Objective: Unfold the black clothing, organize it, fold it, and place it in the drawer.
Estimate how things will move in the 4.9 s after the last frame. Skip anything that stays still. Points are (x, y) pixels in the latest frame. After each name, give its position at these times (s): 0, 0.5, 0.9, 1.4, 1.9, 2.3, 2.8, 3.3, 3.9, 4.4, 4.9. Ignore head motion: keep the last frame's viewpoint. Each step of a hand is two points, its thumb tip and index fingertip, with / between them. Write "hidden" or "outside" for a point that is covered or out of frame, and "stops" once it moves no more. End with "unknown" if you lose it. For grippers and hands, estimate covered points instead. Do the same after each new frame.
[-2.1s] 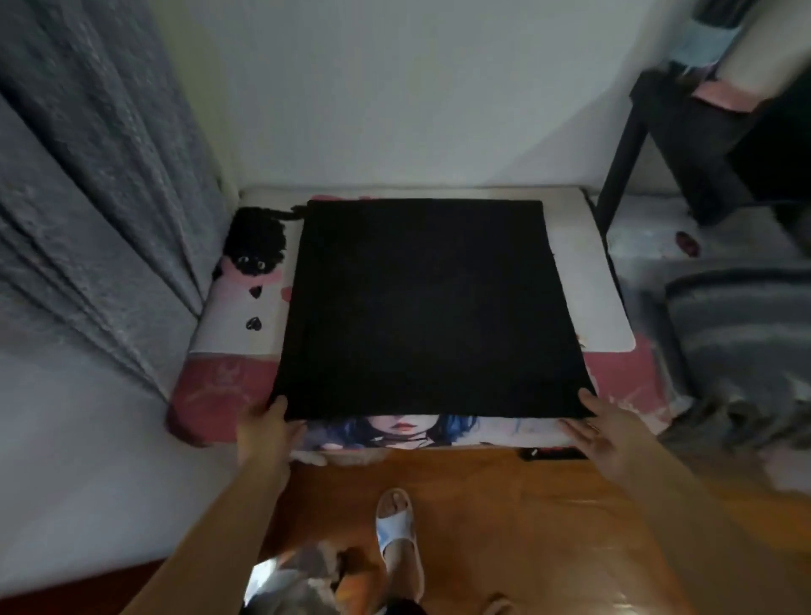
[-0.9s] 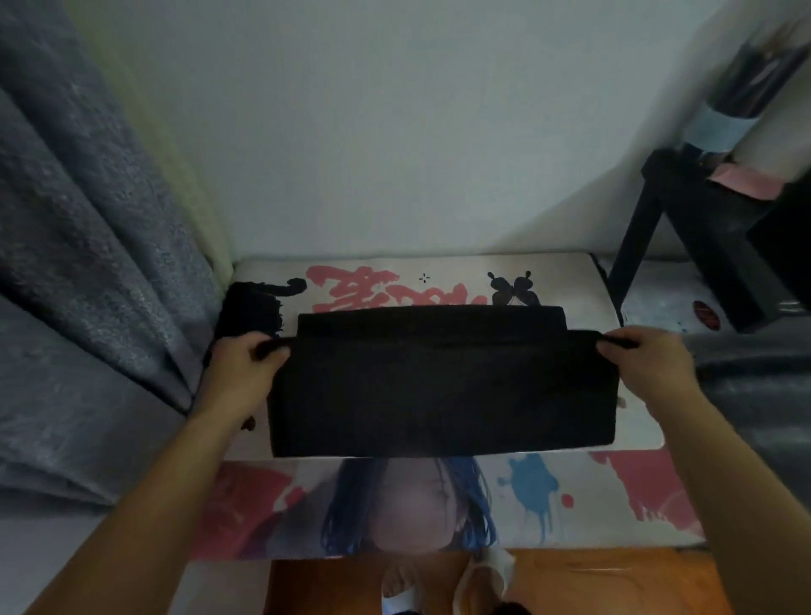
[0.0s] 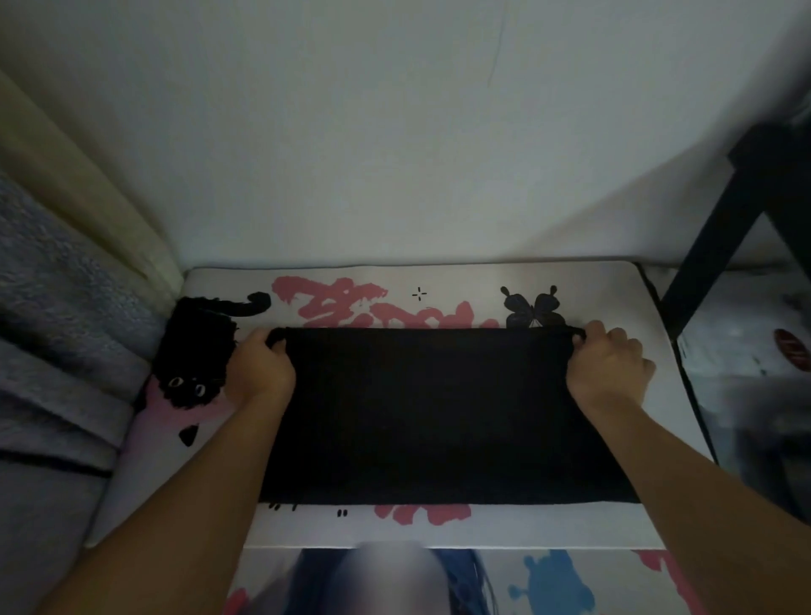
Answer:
black clothing: (433, 416) (427, 408) (433, 424) (440, 566) (465, 557) (463, 567) (427, 572) (443, 560) (447, 561) (442, 562) (464, 546)
left hand: (275, 339)/(275, 338) (270, 428)/(224, 426) (270, 443)/(261, 432) (289, 611)/(254, 541) outside outside (383, 557)/(363, 490) (297, 537)/(264, 487) (299, 538)/(269, 486) (255, 568)/(239, 571) (250, 592)/(255, 583)
right hand: (585, 344)/(596, 348) (582, 427)/(611, 405) (613, 437)/(638, 458) (623, 550)/(653, 515) (509, 537)/(519, 481) (508, 536)/(518, 476) (432, 539)/(443, 474) (540, 473)/(566, 431) (630, 551)/(654, 497) (412, 536)/(423, 472) (386, 599)/(380, 566)

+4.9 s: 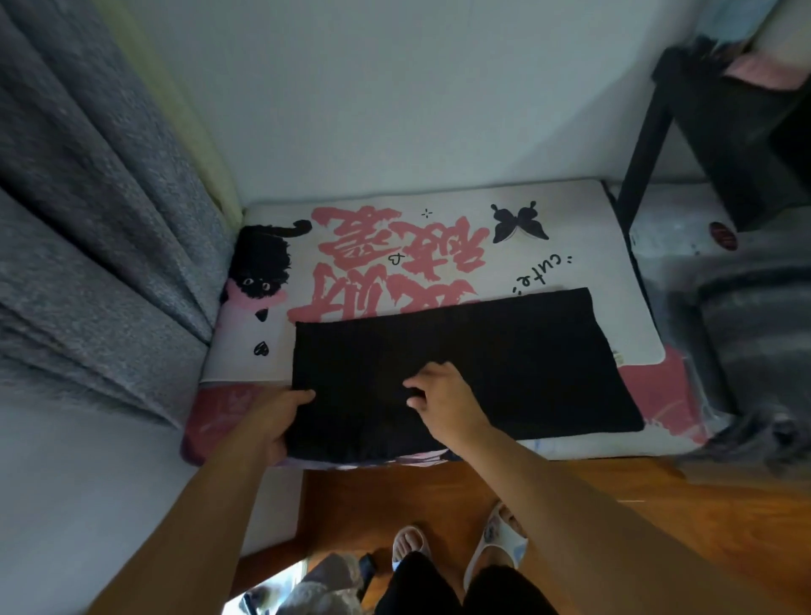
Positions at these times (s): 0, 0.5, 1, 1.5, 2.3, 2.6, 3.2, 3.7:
black clothing: (463, 373) (454, 370) (492, 373) (541, 366) stops
left hand: (317, 396)/(318, 398) (302, 404)/(309, 408) (436, 373)/(441, 326) (492, 418)/(480, 365) (476, 437)/(476, 381) (482, 441)/(474, 382) (479, 448)/(474, 383) (510, 451)/(519, 389)
right hand: (409, 392)/(404, 378) (429, 388)/(424, 389) (447, 343)/(444, 362) (581, 322)/(576, 338) (585, 357)/(585, 367) (575, 401)/(574, 398) (640, 379)/(634, 396) (638, 397)/(643, 429)

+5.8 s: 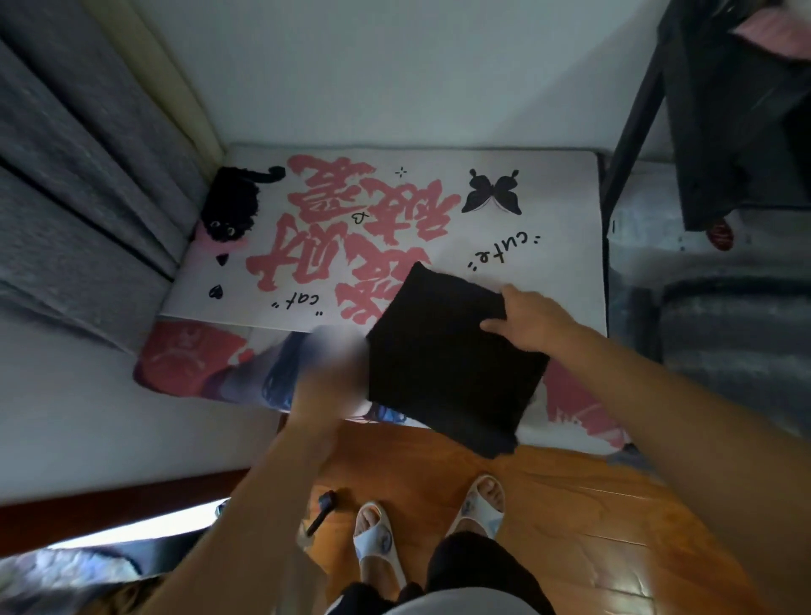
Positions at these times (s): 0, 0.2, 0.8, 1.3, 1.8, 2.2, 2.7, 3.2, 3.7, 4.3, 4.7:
black clothing: (454, 358) (402, 375) (87, 485) (22, 486) (147, 441) (103, 476) (78, 428) (204, 533) outside outside outside
right hand: (481, 323)/(503, 305) (461, 362)/(483, 327) (116, 395)/(147, 380) (212, 438)/(220, 403) (206, 465)/(194, 472) (243, 349)/(231, 324) (196, 294)/(212, 251) (296, 515)/(338, 436) outside outside outside

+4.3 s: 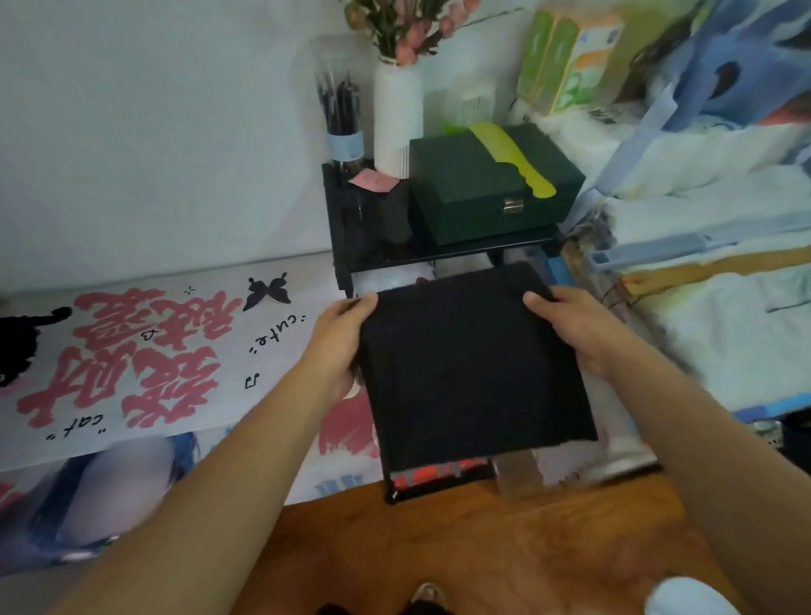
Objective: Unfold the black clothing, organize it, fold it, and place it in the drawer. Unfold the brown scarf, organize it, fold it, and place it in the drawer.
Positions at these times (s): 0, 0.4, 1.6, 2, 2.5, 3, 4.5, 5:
black clothing: (474, 365) (459, 345) (461, 356) (451, 357) stops
left hand: (376, 293)/(387, 304) (421, 358)/(416, 369) (447, 370)/(416, 339) (407, 414)/(394, 396) outside outside outside unknown
right hand: (523, 294)/(519, 303) (514, 348)/(522, 348) (477, 353)/(485, 324) (442, 384)/(438, 375) outside outside unknown

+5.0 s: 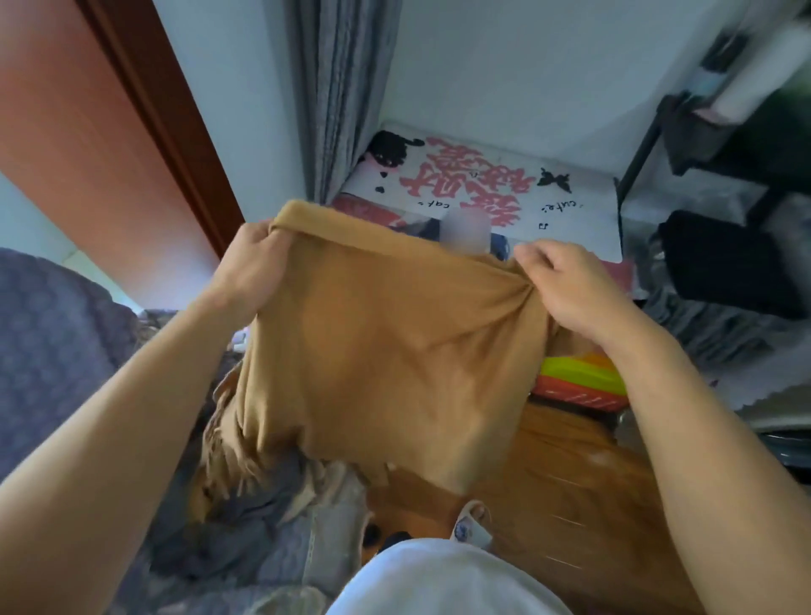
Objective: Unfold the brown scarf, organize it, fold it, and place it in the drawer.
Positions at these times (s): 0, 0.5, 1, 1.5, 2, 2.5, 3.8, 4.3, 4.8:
brown fringed scarf: (387, 349) (356, 317) (289, 329) (196, 357) (180, 387) (108, 255) (600, 139) (717, 141) (611, 309)
left hand: (292, 226)/(306, 252) (191, 140)/(211, 156) (243, 123)/(230, 157) outside outside unknown
right hand: (513, 250)/(524, 280) (542, 251)/(552, 276) (366, 188)/(365, 196) (308, 153)/(324, 181) (364, 320)/(350, 328) (236, 279)/(237, 260) outside outside (700, 395)/(685, 400)

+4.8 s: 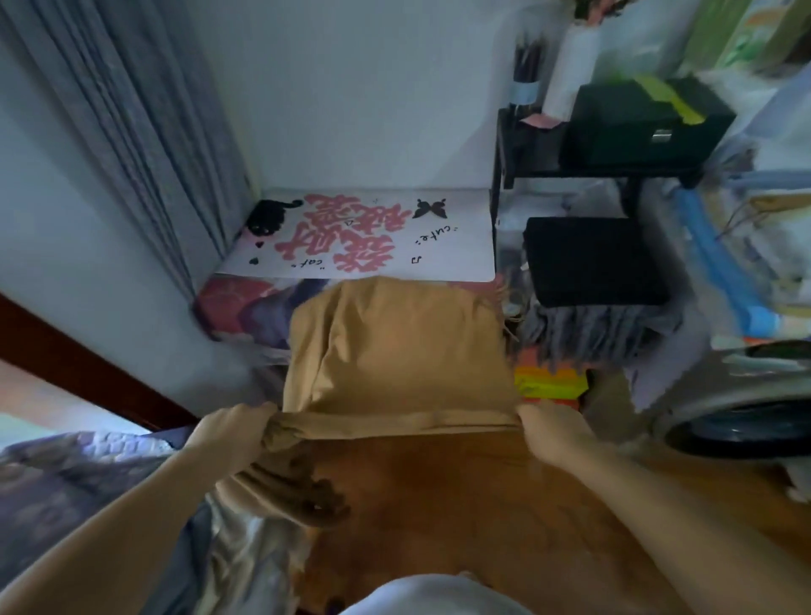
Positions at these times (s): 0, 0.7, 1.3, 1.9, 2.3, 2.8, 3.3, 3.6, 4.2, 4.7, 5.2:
brown fringed scarf: (387, 368) (346, 133) (412, 137) (388, 178) (347, 169) (372, 170) (330, 142) (328, 129) (325, 124) (316, 110) (330, 231)
left hand: (276, 432)/(283, 405) outside outside (369, 103)/(381, 71) (361, 79)/(365, 60) (299, 99)/(302, 106) (305, 40)/(317, 62) (297, 8)/(310, 32) (290, 37)/(288, 20) (209, 10)/outside (188, 243)/(198, 245)
right hand: (536, 424)/(526, 431) outside outside (444, 65)/(436, 64) (345, 115)/(328, 74) (464, 80)/(472, 42) (341, 80)/(348, 91) (341, 57)/(343, 69) (352, 103)/(352, 94) (390, 37)/(394, 39) (412, 245)/(418, 240)

